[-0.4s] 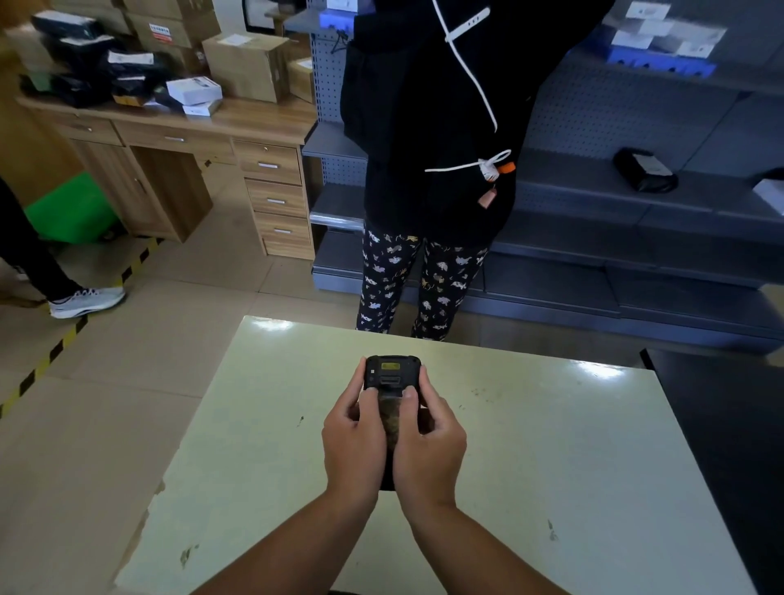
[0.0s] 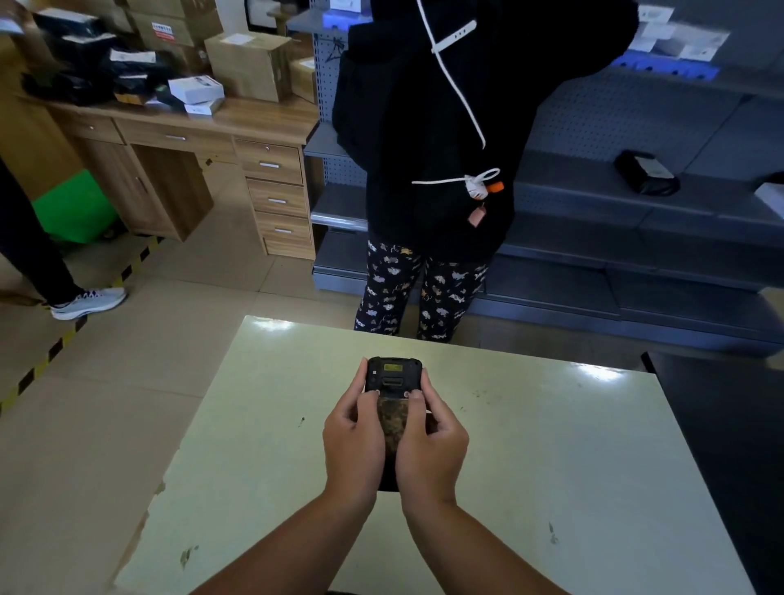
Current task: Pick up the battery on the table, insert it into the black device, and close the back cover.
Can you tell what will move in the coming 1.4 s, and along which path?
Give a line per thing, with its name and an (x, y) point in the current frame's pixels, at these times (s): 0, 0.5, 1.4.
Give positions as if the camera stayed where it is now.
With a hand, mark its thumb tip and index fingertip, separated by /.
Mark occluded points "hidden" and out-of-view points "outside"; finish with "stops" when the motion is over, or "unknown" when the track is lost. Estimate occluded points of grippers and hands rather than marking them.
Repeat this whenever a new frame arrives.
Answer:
black handheld device: (392, 421) (369, 425) (338, 458)
left hand: (367, 395)/(371, 360) (390, 420)/(347, 365) (350, 469)/(337, 435)
right hand: (419, 394)/(422, 370) (403, 399)/(378, 395) (461, 434)/(450, 410)

